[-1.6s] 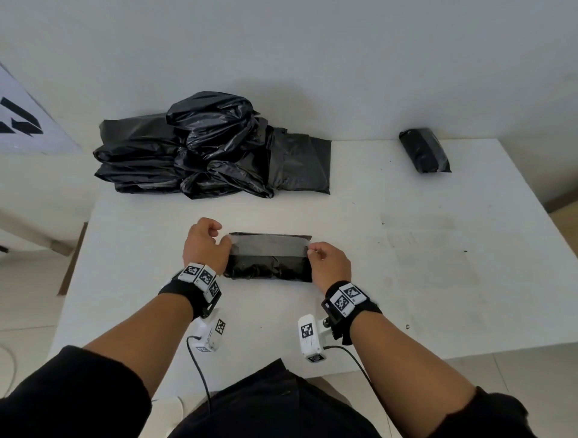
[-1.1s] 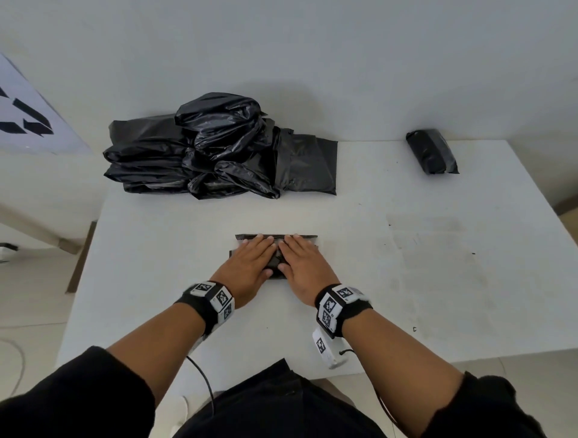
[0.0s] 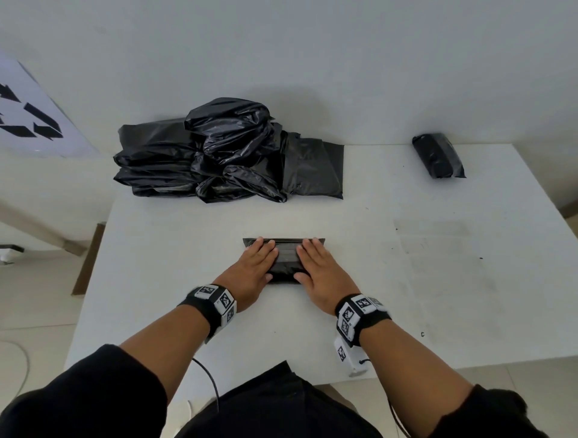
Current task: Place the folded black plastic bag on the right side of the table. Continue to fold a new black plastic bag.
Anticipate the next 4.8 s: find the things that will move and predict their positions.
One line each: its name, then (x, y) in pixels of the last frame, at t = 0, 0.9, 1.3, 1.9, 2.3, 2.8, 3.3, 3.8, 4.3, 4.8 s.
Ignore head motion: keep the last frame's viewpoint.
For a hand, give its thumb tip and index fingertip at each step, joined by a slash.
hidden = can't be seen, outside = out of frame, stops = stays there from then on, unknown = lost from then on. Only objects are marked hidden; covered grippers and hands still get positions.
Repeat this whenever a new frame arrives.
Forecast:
folded black plastic bag with tape: (284, 260) (284, 260) (282, 259) (286, 262) (280, 261) (278, 256) (362, 216) (404, 177) (408, 168) (409, 156)
left hand: (272, 273)/(275, 247) (270, 275)/(267, 246) (259, 248)/(253, 242) (261, 247)/(251, 263) (243, 241)/(245, 253) (234, 250)/(239, 246) (294, 231)/(296, 223) (351, 221)/(353, 211) (357, 226)/(354, 211) (353, 228)/(353, 211)
right hand: (295, 273)/(299, 246) (296, 274)/(298, 245) (301, 265)/(303, 245) (315, 245)/(320, 250) (306, 261)/(301, 251) (285, 286)/(302, 259) (364, 240)/(385, 227) (406, 195)/(423, 184) (388, 192)/(406, 177) (390, 176)/(407, 164)

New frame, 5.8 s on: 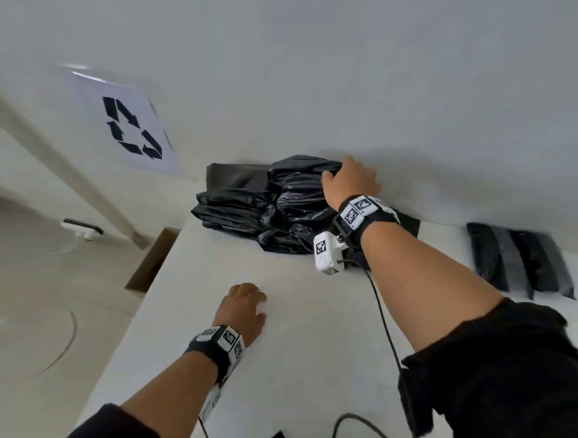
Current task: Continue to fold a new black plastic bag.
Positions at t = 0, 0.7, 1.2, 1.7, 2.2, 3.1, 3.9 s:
black plastic bag: (304, 179) (331, 260) (306, 337) (304, 336) (308, 328) (299, 319) (299, 321)
left hand: (265, 310)/(266, 292) (262, 301)/(265, 286) (248, 336)/(272, 324) (290, 344)/(305, 317) (296, 339)/(300, 306) (273, 362)/(284, 331) (254, 346)/(286, 335)
right hand: (331, 170)/(343, 163) (377, 276)/(371, 258) (350, 370)/(336, 353) (359, 363)/(344, 355) (358, 374)/(345, 343) (328, 362)/(334, 349) (373, 359)/(365, 346)

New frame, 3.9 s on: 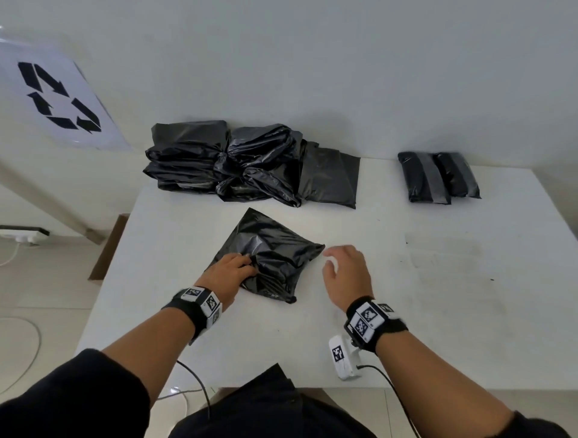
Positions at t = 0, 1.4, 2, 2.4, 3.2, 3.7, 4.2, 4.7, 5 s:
black plastic bag: (267, 256) (280, 273) (270, 272) (278, 266) (287, 257) stops
left hand: (229, 280)/(256, 267) (238, 265)/(245, 251) (215, 260)/(235, 249) (202, 246)/(206, 243) (263, 281)/(255, 277) (261, 272)/(255, 270) (241, 284)/(231, 275) (226, 267)/(215, 256) (248, 258)/(252, 233)
right hand: (331, 265)/(324, 257) (277, 283)/(274, 257) (278, 281)/(282, 254) (288, 277)/(295, 250) (283, 277)/(295, 252) (286, 274)/(298, 249) (291, 276)/(296, 252) (299, 275)/(298, 260) (302, 273)/(307, 271)

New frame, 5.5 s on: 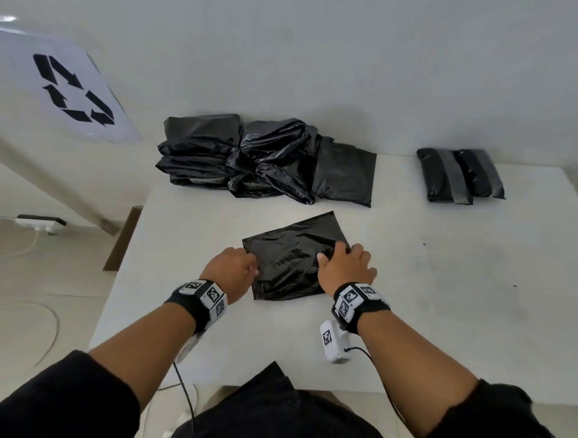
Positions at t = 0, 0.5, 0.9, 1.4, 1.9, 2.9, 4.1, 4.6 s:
black plastic bag: (294, 257) (293, 257) (280, 263) (273, 261) (275, 265) (278, 268) (283, 258) (279, 260)
left hand: (256, 268)/(254, 269) (256, 261)/(256, 242) (254, 254)/(254, 243) (246, 275)/(247, 265) (243, 314)/(256, 257) (248, 290)/(243, 251) (234, 309)/(239, 304) (237, 303)/(244, 296)
right hand: (324, 254)/(340, 248) (341, 258)/(353, 260) (330, 254)/(325, 251) (293, 271)/(299, 272) (312, 282)/(327, 267) (280, 285)/(275, 268) (313, 315)/(311, 303) (322, 302)/(314, 299)

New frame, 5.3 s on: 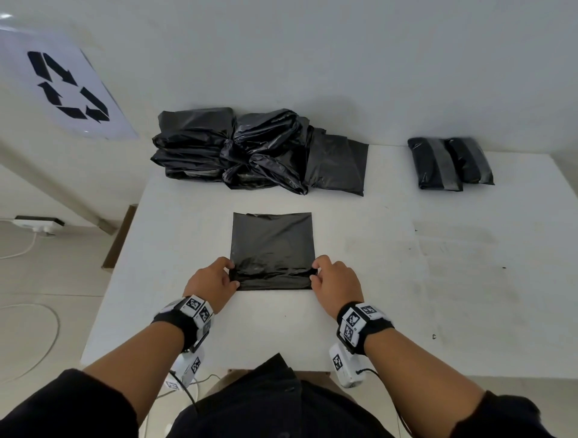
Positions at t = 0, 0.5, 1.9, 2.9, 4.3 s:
left hand: (235, 281)/(231, 269) (235, 281)/(233, 271) (237, 265)/(237, 268) (248, 260)/(247, 257) (266, 270)/(263, 245)
right hand: (314, 274)/(315, 267) (315, 273)/(311, 274) (323, 263)/(322, 270) (321, 258)/(323, 268) (312, 267)/(318, 248)

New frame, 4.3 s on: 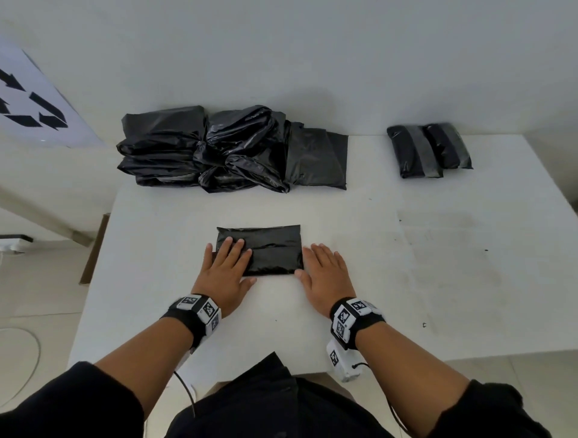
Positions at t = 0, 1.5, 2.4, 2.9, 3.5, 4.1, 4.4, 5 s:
strip of clear tape: hidden (366, 245) (363, 261) (365, 253) (291, 236) (262, 251) stops
left hand: (254, 276)/(249, 250) (327, 279)/(332, 262) (334, 275)/(338, 251) (347, 272)/(356, 256) (258, 236)/(257, 235) (231, 254)/(230, 255) (228, 257)/(227, 253) (232, 257)/(231, 247)
right hand: (301, 269)/(305, 248) (401, 259)/(408, 260) (394, 275)/(390, 277) (382, 240)/(379, 243) (329, 233)/(330, 226) (298, 239)/(292, 238) (296, 242)/(292, 236) (295, 248)/(296, 253)

